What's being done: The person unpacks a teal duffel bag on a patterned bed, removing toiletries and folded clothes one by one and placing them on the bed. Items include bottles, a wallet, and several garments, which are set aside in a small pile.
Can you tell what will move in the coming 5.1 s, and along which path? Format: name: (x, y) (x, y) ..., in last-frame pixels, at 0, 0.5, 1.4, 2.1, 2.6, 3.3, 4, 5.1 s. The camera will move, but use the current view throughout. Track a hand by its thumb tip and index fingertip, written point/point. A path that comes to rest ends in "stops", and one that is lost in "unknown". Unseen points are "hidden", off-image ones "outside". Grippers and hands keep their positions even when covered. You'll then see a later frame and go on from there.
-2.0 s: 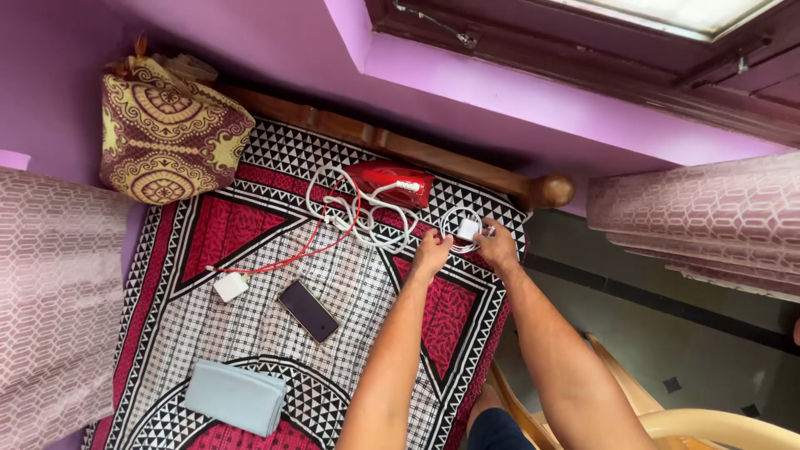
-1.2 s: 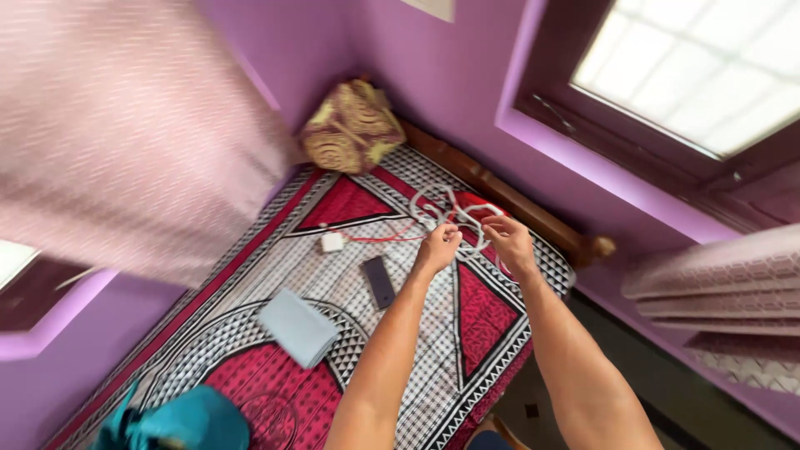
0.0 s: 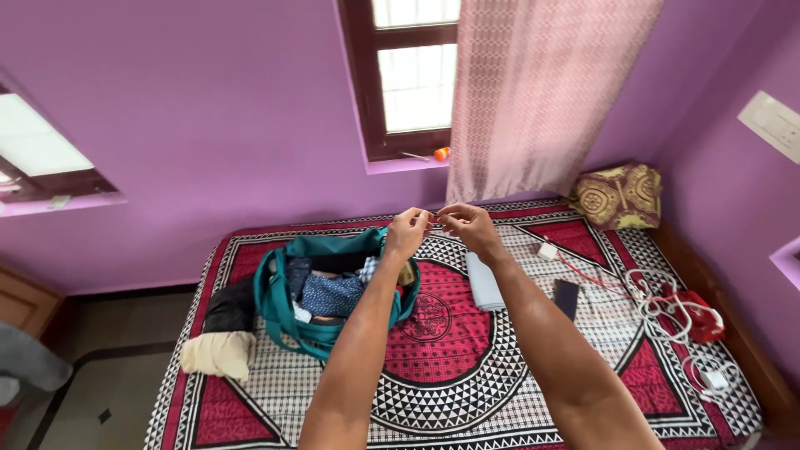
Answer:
left hand: (425, 212)/(429, 216) (410, 227)/(410, 228) (306, 271)/(302, 279) (266, 265)/(270, 272) (277, 252)/(279, 259) (285, 247)/(288, 253) (244, 249)/(247, 252) (290, 271)/(292, 272)
right hand: (443, 217)/(438, 214) (418, 228)/(417, 228) (309, 265)/(306, 272) (298, 251)/(298, 256) (319, 222)/(320, 225) (319, 221)/(320, 223) (311, 243)/(314, 246) (311, 235)/(313, 239)

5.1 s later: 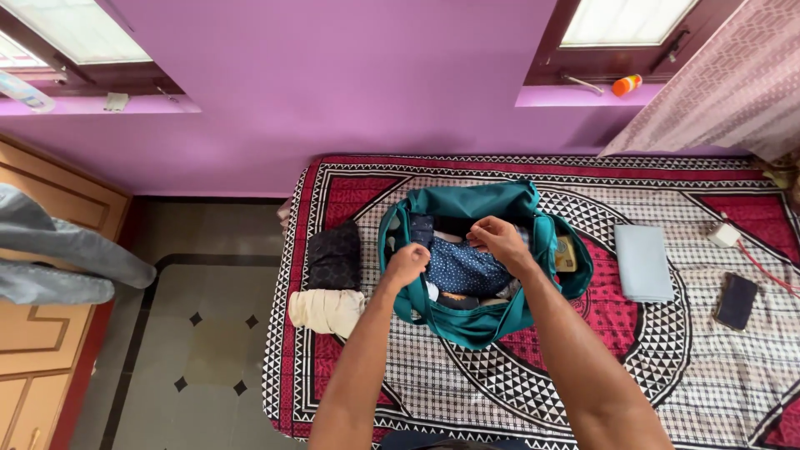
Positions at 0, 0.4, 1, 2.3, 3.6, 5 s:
left hand: (428, 255)/(427, 254) (444, 252)/(437, 244) (397, 251)/(394, 242) (393, 266)/(382, 268) (397, 261)/(390, 267) (409, 261)/(386, 245)
right hand: (475, 227)/(472, 229) (457, 230)/(452, 234) (420, 251)/(415, 235) (402, 267)/(400, 267) (410, 265)/(399, 252) (415, 260)/(407, 251)

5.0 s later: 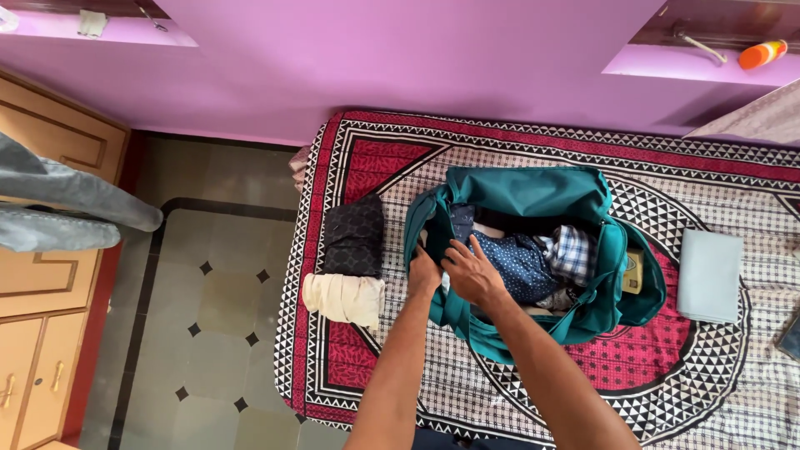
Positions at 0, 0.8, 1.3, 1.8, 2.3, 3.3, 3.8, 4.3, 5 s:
white pump bottle with green label: hidden hidden hidden hidden (444, 311) (535, 302) (654, 330) (676, 339) (626, 337)
teal duffel bag: (530, 260) (531, 256) (528, 259) (525, 270) (503, 261) stops
left hand: (439, 261)/(413, 239) (423, 235)/(419, 227) (426, 236)/(424, 227) (427, 246)/(427, 238) (459, 283)/(457, 269) (525, 297)/(517, 278) (644, 359)/(623, 315) (667, 350)/(647, 326) (605, 369)/(608, 321)
right hand: (452, 275)/(443, 262) (454, 272)/(446, 259) (451, 273)/(444, 260) (470, 279)/(460, 271) (456, 317)/(470, 261) (521, 316)/(548, 279) (678, 336)/(654, 311) (685, 350)/(681, 325) (617, 365)/(627, 343)

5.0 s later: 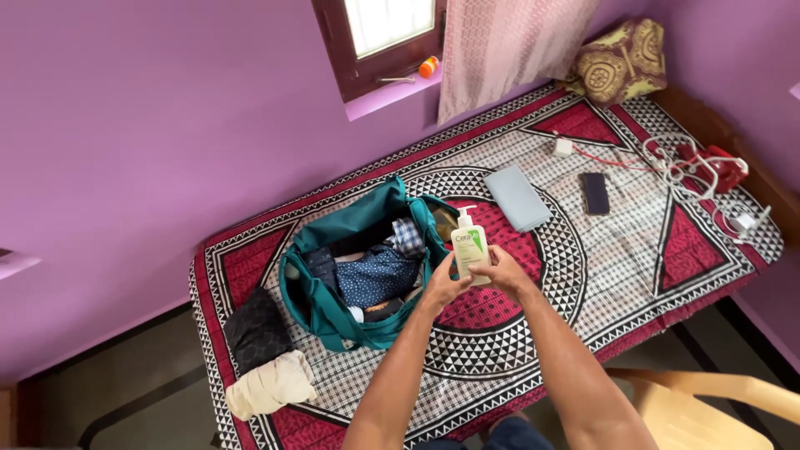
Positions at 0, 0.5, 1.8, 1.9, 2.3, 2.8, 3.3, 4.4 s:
white pump bottle with green label: (470, 250) (482, 242) (498, 216) (494, 210) (497, 206) (503, 205) (517, 214) (517, 214)
left hand: (474, 280)/(460, 249) (484, 272)/(472, 240) (516, 230)/(502, 217) (514, 225)/(498, 211) (515, 222)/(496, 212) (524, 224)/(504, 218) (514, 189)/(507, 185) (378, 268)/(380, 269)
right hand: (470, 269)/(476, 253) (484, 262)/(488, 244) (502, 218)/(502, 224) (500, 213)/(497, 217) (506, 214)/(505, 211) (512, 212)/(514, 207) (506, 177)/(502, 172) (374, 268)/(368, 254)

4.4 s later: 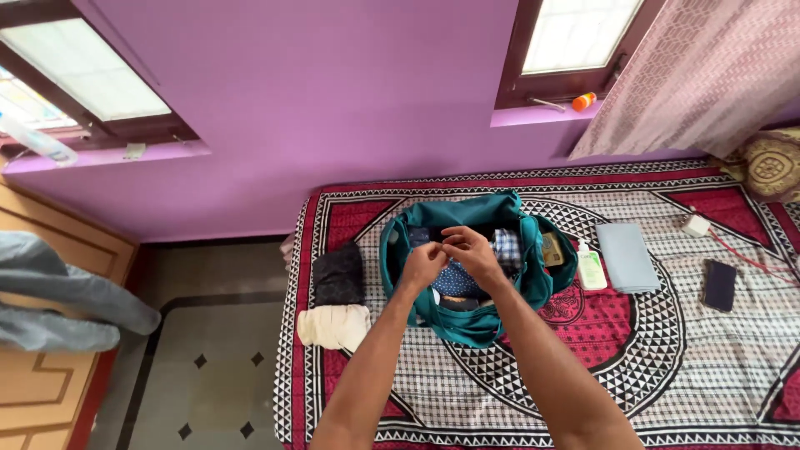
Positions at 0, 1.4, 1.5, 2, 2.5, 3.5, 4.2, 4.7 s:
teal duffel bag: (472, 266) (472, 266) (472, 266) (472, 266) (472, 266) (479, 247) (488, 249) (487, 249)
left hand: (448, 249)/(448, 252) (447, 264)/(443, 267) (441, 268)/(439, 271) (397, 273)/(397, 272) (380, 268)/(381, 265) (399, 255)/(386, 260) (393, 259)/(384, 263) (386, 263)/(380, 264)
right hand: (445, 247)/(444, 233) (451, 260)/(442, 244) (451, 257)/(444, 241) (451, 254)/(447, 242) (439, 255)/(438, 246) (409, 248)/(408, 239) (409, 264)/(407, 257) (419, 265)/(416, 254)

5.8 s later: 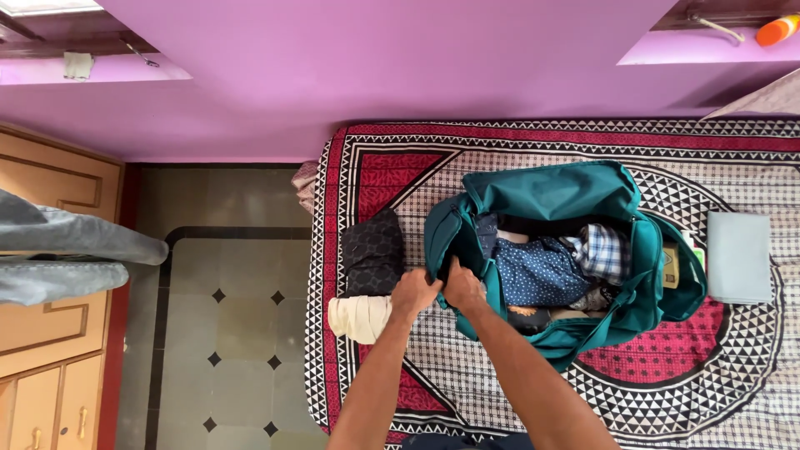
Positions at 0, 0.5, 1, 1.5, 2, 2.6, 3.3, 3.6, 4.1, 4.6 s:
brown leather wallet: hidden hidden hidden hidden (476, 285) (483, 312) (477, 313) (488, 333) (536, 347) (637, 309)
teal duffel bag: (559, 260) (559, 259) (562, 259) (563, 279) (566, 351) stops
left hand: (440, 283)/(427, 281) (440, 281)/(431, 280) (442, 282)/(432, 285) (440, 281)/(428, 291) (475, 319)/(455, 255) (464, 347)/(468, 287) (451, 293)/(449, 285) (482, 308)/(466, 299) (529, 309)/(516, 305) (635, 337)/(620, 331)
right hand: (444, 283)/(454, 257) (443, 273)/(448, 258) (446, 270)/(450, 262) (451, 270)/(465, 259) (491, 277)/(490, 263) (506, 291)/(490, 279) (499, 307)/(490, 291) (511, 314)/(500, 308) (568, 336)/(553, 327) (667, 316)/(651, 316)

